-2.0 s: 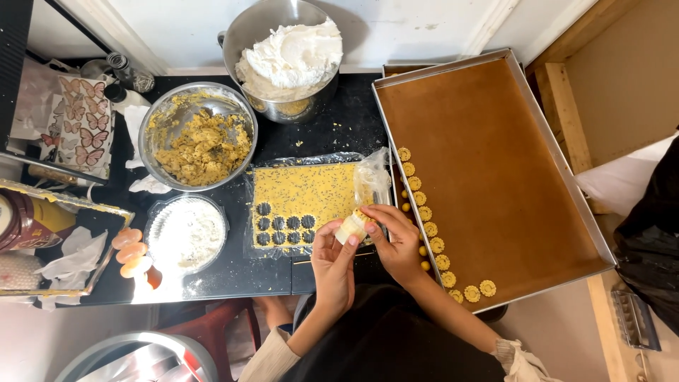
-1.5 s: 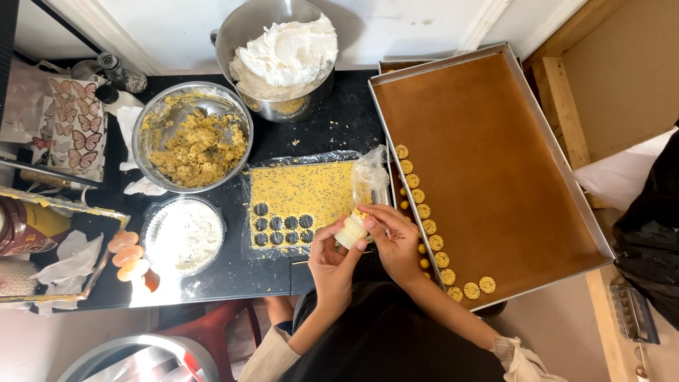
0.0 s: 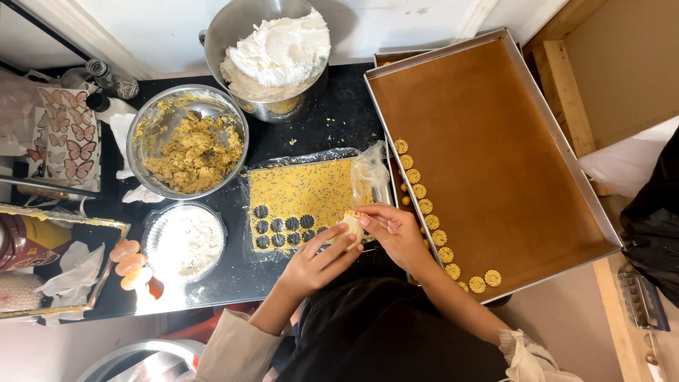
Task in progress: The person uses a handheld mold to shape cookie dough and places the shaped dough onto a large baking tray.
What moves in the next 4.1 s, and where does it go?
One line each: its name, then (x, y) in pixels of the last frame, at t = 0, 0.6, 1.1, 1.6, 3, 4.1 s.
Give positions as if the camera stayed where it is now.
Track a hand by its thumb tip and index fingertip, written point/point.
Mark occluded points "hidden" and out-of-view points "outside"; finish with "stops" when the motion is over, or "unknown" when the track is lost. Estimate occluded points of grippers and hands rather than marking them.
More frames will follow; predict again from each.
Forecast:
small cream plastic cookie mold: (349, 228) (352, 227) (355, 222) (319, 222) (342, 222) (338, 240)
round yellow seeded dough cookie: (353, 215) (354, 213) (359, 204) (447, 211) (464, 257) (464, 260)
left hand: (347, 253)/(358, 246) (352, 248)/(362, 245) (349, 244)/(362, 239) (325, 236)/(315, 227) (346, 236)/(334, 221) (336, 245)/(345, 226)
right hand: (364, 220)/(355, 211) (359, 213)/(352, 209) (367, 198)/(357, 200) (449, 211)/(443, 208) (468, 254)/(469, 248) (342, 251)/(334, 225)

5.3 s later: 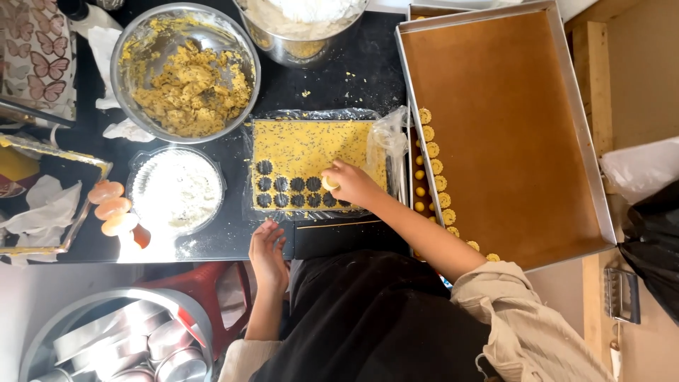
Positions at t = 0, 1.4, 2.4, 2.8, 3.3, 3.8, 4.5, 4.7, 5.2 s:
small cream plastic cookie mold: (330, 180) (325, 182) (327, 182) (334, 178) (369, 215) (358, 208) (365, 196) (365, 200) (373, 200)
round yellow seeded dough cookie: hidden hidden hidden hidden (371, 210) (360, 205) (370, 192) (369, 195) (390, 197)
left hand: (263, 231)/(269, 222) (323, 198)/(314, 178) (334, 188)/(322, 175) (323, 177)/(336, 174) (344, 195)/(372, 197) (334, 193)/(359, 193) (343, 190)/(360, 182) (340, 192)/(358, 182) (343, 196)/(361, 180)
right hand: (334, 192)/(323, 176) (334, 193)/(319, 171) (325, 184)/(325, 165) (345, 207)/(349, 165) (371, 225)/(383, 194) (361, 221)/(373, 190) (367, 211)/(377, 178) (367, 214)/(379, 179) (387, 223)/(417, 167)

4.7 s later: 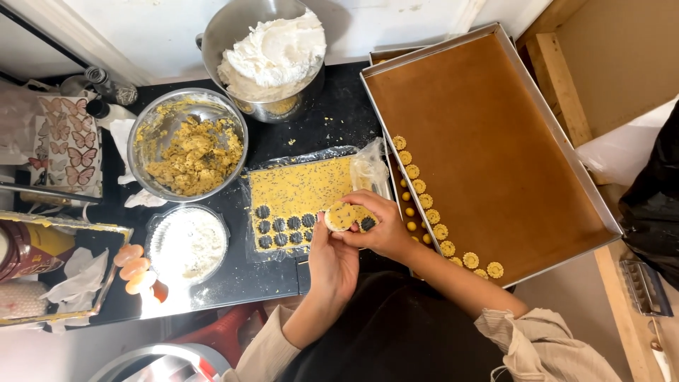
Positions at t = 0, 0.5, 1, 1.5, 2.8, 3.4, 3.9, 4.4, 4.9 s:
small cream plastic cookie mold: (337, 221) (333, 216) (340, 222) (344, 226) (342, 244) (342, 251) (347, 231) (351, 216) (333, 233)
round yellow seeded dough cookie: (341, 216) (347, 212) (357, 206) (359, 207) (357, 225) (358, 231) (361, 209) (357, 195) (383, 192)
left hand: (316, 218)/(331, 207) (311, 218)/(326, 203) (331, 233)/(328, 205) (348, 242)/(328, 215) (357, 252)/(346, 258) (352, 258)/(359, 268) (332, 239)/(362, 245) (345, 244)/(360, 232) (348, 255)/(345, 260)
right hand: (339, 233)/(343, 200) (344, 232)/(356, 181) (356, 222)/(358, 193) (353, 229)/(354, 192) (355, 238)/(347, 210) (356, 255)/(347, 215) (366, 222)/(351, 193) (365, 190)/(341, 186) (390, 191)/(371, 178)

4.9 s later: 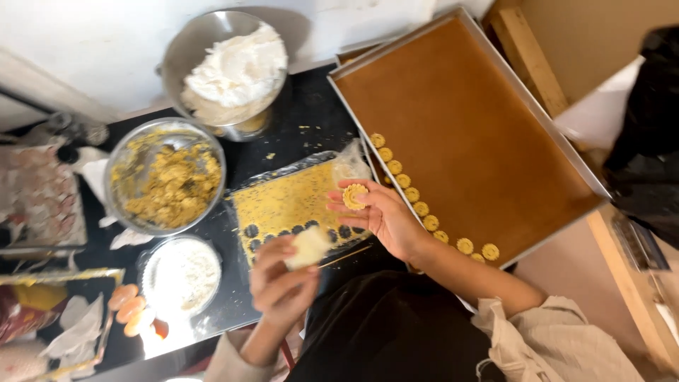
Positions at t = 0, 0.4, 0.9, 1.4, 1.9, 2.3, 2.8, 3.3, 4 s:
small cream plastic cookie mold: (308, 248) (319, 254) (330, 247) (330, 248) (339, 256) (295, 257) (202, 316) (168, 301) (145, 275)
round yellow seeded dough cookie: (355, 196) (461, 194) (449, 229) (448, 228) (446, 229) (446, 229) hidden hidden hidden
left hand: (326, 268)/(322, 275) (306, 269)/(302, 243) (318, 261)/(316, 236) (317, 260)/(316, 238) (323, 257)/(335, 236) (284, 268)/(304, 246) (192, 335)/(210, 308) outside/(247, 360) outside/(238, 371)
right hand: (362, 195)/(341, 184) (455, 195)/(456, 192) (447, 228)/(450, 221) (446, 226)/(447, 218) (380, 256)/(380, 223) (303, 273)/(286, 247) (212, 327)/(194, 314) (172, 299)/(168, 292) (136, 273)/(135, 273)

